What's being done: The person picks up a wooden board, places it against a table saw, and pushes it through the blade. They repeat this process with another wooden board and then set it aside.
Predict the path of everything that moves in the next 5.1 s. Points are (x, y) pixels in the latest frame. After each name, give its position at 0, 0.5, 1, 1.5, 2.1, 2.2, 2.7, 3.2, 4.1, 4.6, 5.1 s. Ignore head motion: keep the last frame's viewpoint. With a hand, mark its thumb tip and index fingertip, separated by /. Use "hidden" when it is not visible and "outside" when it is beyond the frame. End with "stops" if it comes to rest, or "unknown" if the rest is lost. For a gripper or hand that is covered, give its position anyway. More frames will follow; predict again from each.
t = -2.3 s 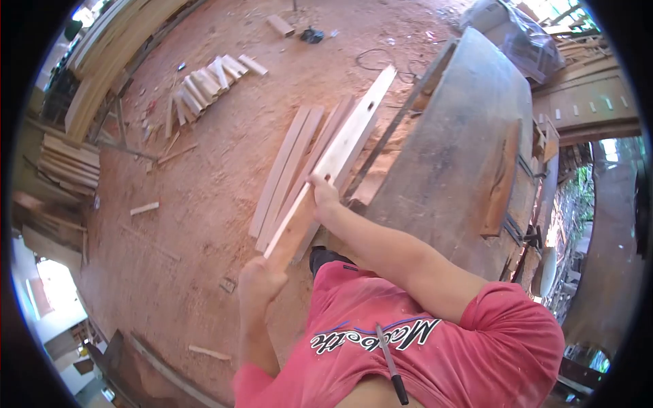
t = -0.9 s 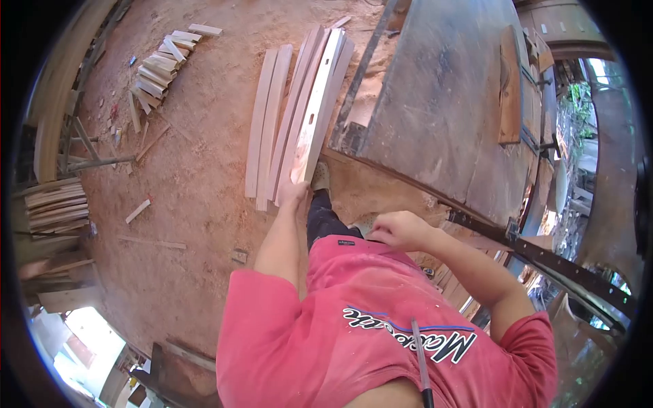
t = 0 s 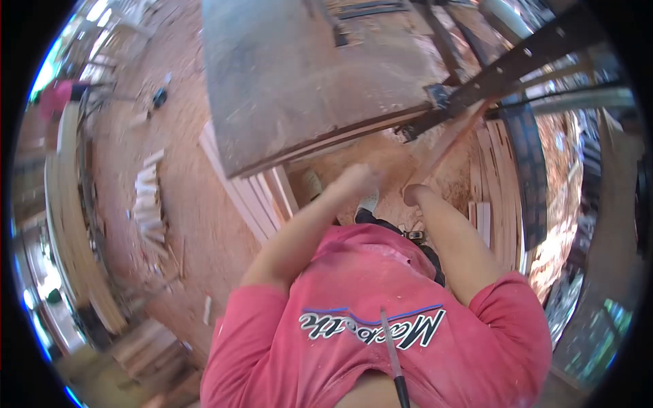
reddish wooden board with a knot: (449, 141) (449, 141) (466, 119) (475, 138) (482, 126) (456, 71) (200, 29) (141, 7) outside outside outside
left hand: (386, 182)/(379, 180) (305, 198)/(305, 192) (273, 217)/(271, 222) (293, 241)/(295, 244) (366, 181)/(358, 167) (385, 183)/(377, 157) (240, 15)/(245, 8) unknown
right hand: (399, 198)/(403, 195) (403, 193)/(407, 189) (461, 113)/(471, 117) (470, 149)/(477, 140) (548, 122)/(482, 90) (541, 60)/(444, 40) unknown

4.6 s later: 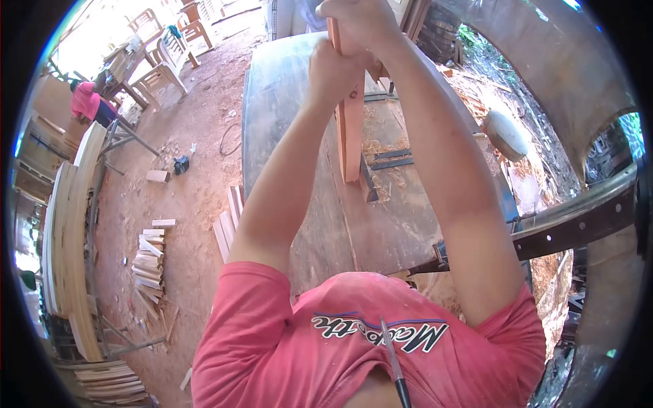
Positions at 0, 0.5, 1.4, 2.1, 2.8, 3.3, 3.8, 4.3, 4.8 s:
reddish wooden board with a knot: (350, 71) (353, 68) (353, 73) (348, 79) (345, 86) (343, 91) (342, 91) (341, 89) (340, 79)
left hand: (370, 61)/(340, 61) (362, 142)/(346, 155) (359, 131)/(353, 149) (356, 125)/(350, 141) (355, 119)/(349, 136) (353, 115)/(349, 128) (352, 111)/(349, 126) (350, 111)/(347, 128) (348, 107)/(345, 127)
right hand: (327, 9)/outside (328, 84)/(341, 77) (334, 78)/(345, 70) (337, 69)/(342, 55) (335, 66)/(341, 54) (335, 63)/(340, 52) (332, 62)/(339, 50) (331, 60)/(337, 47) (330, 58)/(335, 45)

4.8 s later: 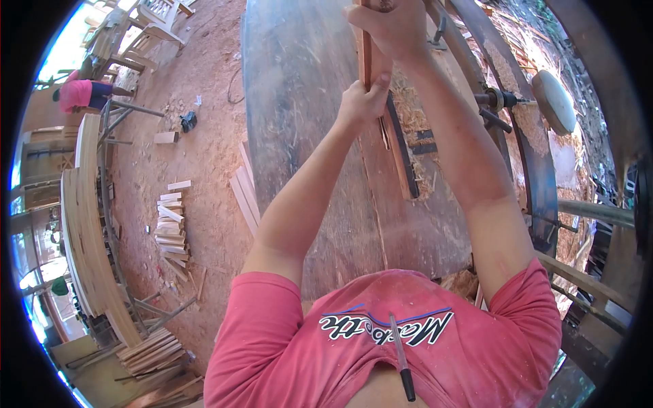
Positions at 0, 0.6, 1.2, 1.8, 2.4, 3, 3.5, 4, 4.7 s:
reddish wooden board with a knot: (374, 36) (371, 22) (367, 16) (363, 13) outside (256, 9) (269, 131) (343, 146) (323, 131)
left hand: (386, 73)/(380, 97) (384, 69)/(377, 84) (380, 62)/(375, 77) (375, 53)/(371, 70) (361, 20)/(355, 34) (303, 89)/(298, 85) (341, 207)/(326, 201) (400, 293)/(396, 276) (320, 273)/(311, 253)
right hand: (357, 7)/outside (353, 2)/outside outside outside outside (233, 37)/(248, 14) (209, 213)/(198, 141) unknown

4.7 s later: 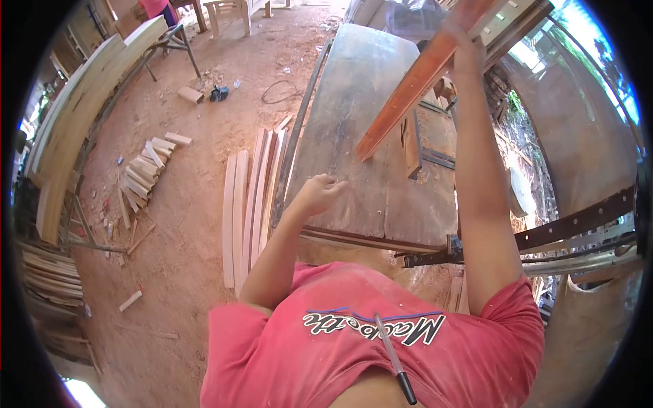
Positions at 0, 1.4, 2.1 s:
reddish wooden board with a knot: (426, 69) (260, 174) (361, 44)
left hand: (345, 187)/(334, 182) (134, 251)/(138, 189) outside
right hand: (453, 26)/(455, 20) (348, 150)/(336, 151) (459, 97)/(451, 92)

